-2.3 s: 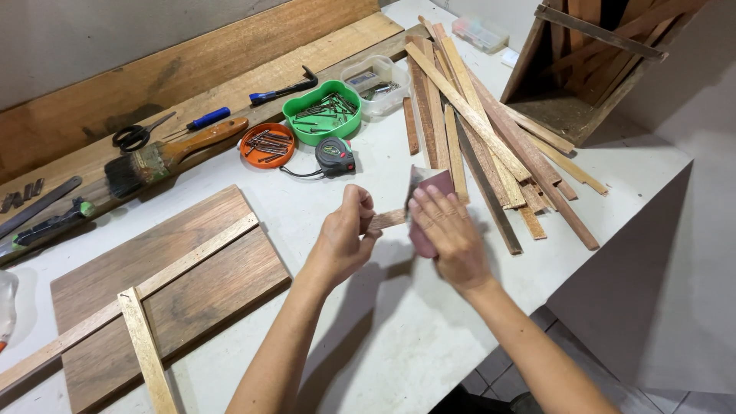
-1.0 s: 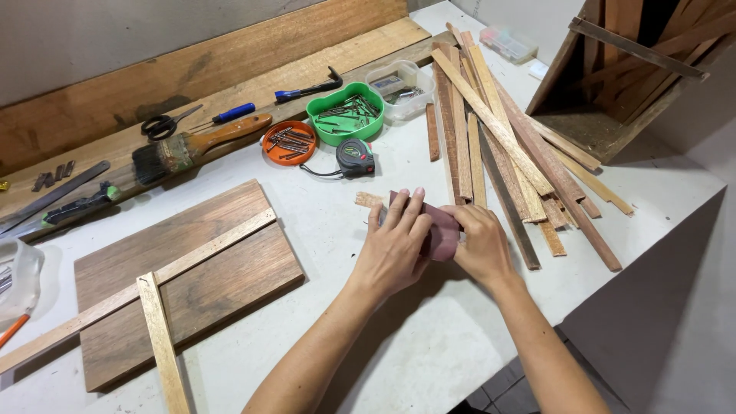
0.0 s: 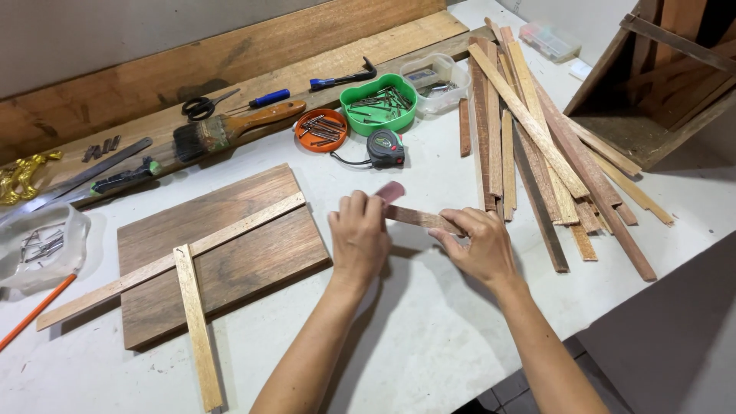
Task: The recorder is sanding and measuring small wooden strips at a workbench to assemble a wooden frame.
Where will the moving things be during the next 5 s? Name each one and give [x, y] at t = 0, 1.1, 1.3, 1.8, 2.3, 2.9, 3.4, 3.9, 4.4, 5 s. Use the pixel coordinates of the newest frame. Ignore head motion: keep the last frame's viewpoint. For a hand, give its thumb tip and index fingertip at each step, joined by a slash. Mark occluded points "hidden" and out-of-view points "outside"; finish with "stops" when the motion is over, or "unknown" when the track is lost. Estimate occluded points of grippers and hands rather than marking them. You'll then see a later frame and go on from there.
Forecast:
folded maroon sandpaper: [386, 195] [353, 199] [342, 196] [325, 204] [344, 216] [324, 227] [248, 234] [209, 247] [240, 257] [198, 269]
short thin wooden strip: [416, 217] [390, 218] [384, 218] [369, 220] [334, 228] [307, 241] [290, 247] [259, 255] [243, 266] [246, 269]
left hand: [372, 216]/[377, 207] [346, 210]/[346, 214] [340, 206]/[335, 211] [318, 217]/[318, 217] [336, 236]/[336, 234] [316, 243]/[310, 238] [248, 258]/[238, 250] [211, 268]/[203, 264] [233, 274]/[231, 280] [198, 281]/[192, 285]
right hand: [432, 233]/[443, 217] [410, 234]/[419, 217] [408, 233]/[415, 215] [390, 234]/[399, 219] [359, 234]/[363, 223] [334, 244]/[340, 240] [315, 255]/[314, 235] [297, 261]/[296, 239] [273, 268]/[284, 262] [260, 269]/[271, 267]

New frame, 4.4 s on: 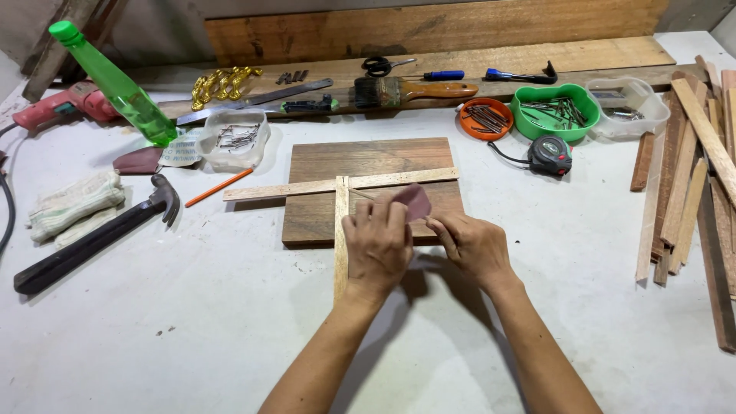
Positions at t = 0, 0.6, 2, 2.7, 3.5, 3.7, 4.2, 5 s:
folded maroon sandpaper: [411, 204] [377, 200] [264, 211] [234, 220] [226, 235] [168, 246] [169, 251] [94, 306]
short thin wooden strip: [403, 213] [398, 217] [315, 228] [283, 233] [225, 245] [224, 252] [189, 259] [156, 290]
left hand: [399, 216]/[397, 220] [373, 210]/[367, 211] [266, 226]/[259, 227] [232, 237]/[227, 239] [225, 262]/[216, 255] [179, 268]/[167, 266] [172, 273]/[159, 267] [66, 297]/[63, 288]
right hand: [431, 225]/[437, 223] [413, 222]/[417, 224] [348, 221]/[363, 237] [299, 223]/[314, 234] [256, 234]/[266, 236] [245, 240]/[262, 246] [209, 245]/[226, 252] [167, 278]/[178, 275]

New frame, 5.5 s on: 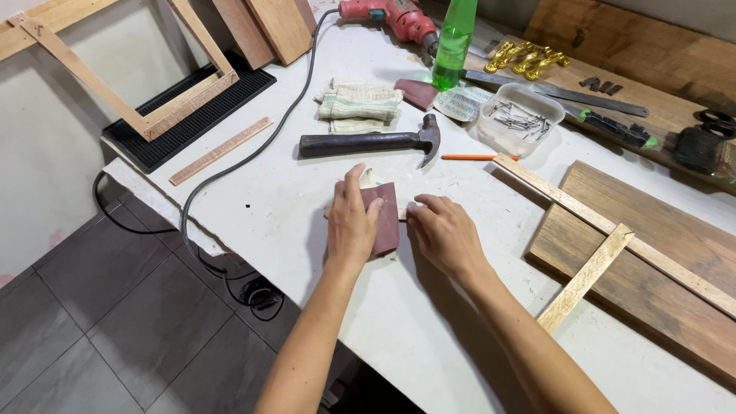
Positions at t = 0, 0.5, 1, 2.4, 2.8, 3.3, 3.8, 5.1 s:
folded maroon sandpaper: [379, 215] [383, 201] [407, 195] [389, 195] [338, 188] [343, 195] [337, 196] [396, 190]
short thin wooden strip: [400, 214] [391, 211] [391, 210] [393, 210] [373, 213] [374, 208] [367, 210] [387, 215]
left hand: [383, 201]/[367, 176] [397, 223]/[377, 203] [401, 218]/[401, 197] [390, 218]/[385, 210] [343, 210]/[338, 206] [343, 209]/[338, 206] [342, 213]/[329, 201] [390, 203]/[390, 199]
right hand: [413, 223]/[412, 210] [420, 237]/[415, 207] [421, 236]/[416, 207] [425, 224]/[414, 205] [421, 214]/[410, 199] [416, 211]/[404, 204] [417, 211]/[402, 202] [392, 246]/[400, 182]

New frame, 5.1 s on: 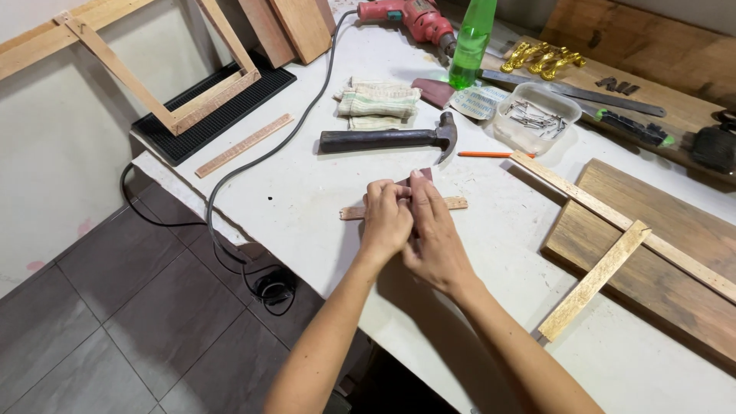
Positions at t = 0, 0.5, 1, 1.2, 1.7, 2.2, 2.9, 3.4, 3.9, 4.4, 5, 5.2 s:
folded maroon sandpaper: [412, 185] [408, 203] [423, 191] [414, 199] [468, 191] [465, 194] [466, 195] [405, 205] [423, 200] [401, 206] [397, 208] [436, 198]
left hand: [405, 198]/[405, 195] [368, 214]/[369, 216] [368, 220]/[375, 216] [366, 218]/[369, 220] [370, 217]/[369, 216] [375, 220]/[373, 216] [377, 221]/[376, 221] [379, 227]/[379, 220] [384, 220]/[383, 219] [372, 218]/[378, 217] stops
right hand: [407, 238]/[417, 176] [389, 232]/[383, 209] [419, 229]/[397, 197] [387, 231]/[383, 204] [454, 211]/[445, 188] [446, 213]/[438, 188] [447, 217]/[439, 196] [419, 210]/[412, 181] [425, 226]/[416, 199] [406, 234]/[393, 206] [411, 233]/[393, 208] [450, 220]/[433, 198]

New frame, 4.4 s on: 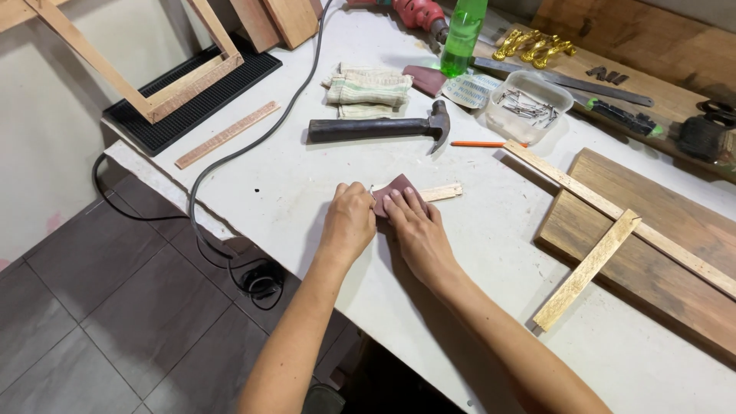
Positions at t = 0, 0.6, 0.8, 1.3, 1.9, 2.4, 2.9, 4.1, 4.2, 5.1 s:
folded maroon sandpaper: [397, 195] [392, 198] [432, 187] [394, 182] [392, 201] [365, 201] [331, 192] [358, 198] [346, 199] [410, 195]
short thin wooden strip: [405, 198] [403, 200] [401, 202] [402, 202] [397, 198] [399, 202] [393, 195] [393, 206] [389, 204] [396, 209]
left hand: [367, 208]/[373, 207] [365, 210]/[369, 209] [370, 209]/[371, 210] [373, 189]/[369, 174] [405, 206]/[391, 191] [391, 213]/[367, 192] [341, 211]/[337, 201] [353, 216]/[352, 210] [348, 214]/[345, 208] [408, 217]/[408, 213]
right hand: [402, 225]/[388, 196] [406, 224]/[388, 198] [446, 210]/[428, 188] [397, 208]/[394, 189] [423, 227]/[417, 186] [429, 206]/[415, 193] [422, 189]/[413, 183] [426, 197]/[418, 193] [426, 198]/[418, 195] [427, 208]/[424, 205]

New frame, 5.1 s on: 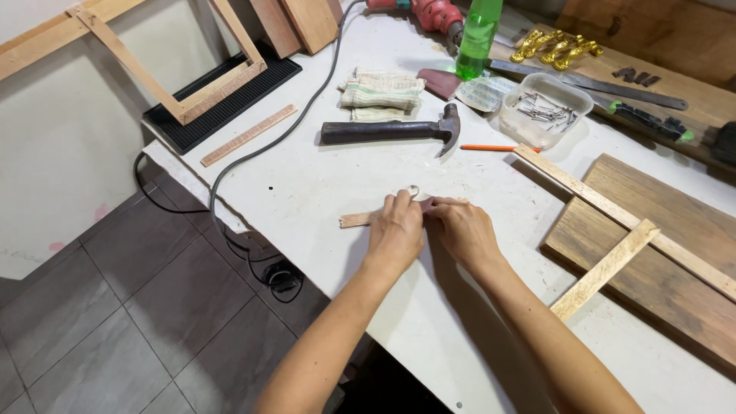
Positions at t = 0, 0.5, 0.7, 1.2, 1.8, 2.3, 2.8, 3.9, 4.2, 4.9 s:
folded maroon sandpaper: [416, 201] [413, 199] [416, 205] [398, 194] [355, 198] [402, 205] [324, 179] [244, 121] [244, 119] [403, 74]
short thin wooden strip: [403, 214] [410, 215] [408, 215] [417, 219] [408, 223] [399, 218] [311, 180] [231, 103] stops
left hand: [413, 223]/[414, 219] [411, 218]/[408, 213] [404, 229]/[407, 220] [395, 212]/[395, 204] [354, 220]/[350, 207] [386, 221]/[402, 201] [317, 204]/[321, 176] [244, 142]/[242, 122] [244, 136]/[242, 117] [403, 93]/[406, 74]
right hand: [433, 215]/[430, 211] [437, 216]/[435, 212] [438, 219]/[435, 212] [438, 215]/[434, 213] [437, 216]/[434, 216] [437, 220]/[417, 200] [360, 186]/[340, 169] [273, 123]/[255, 116] [270, 124]/[249, 105] [414, 100]/[413, 67]

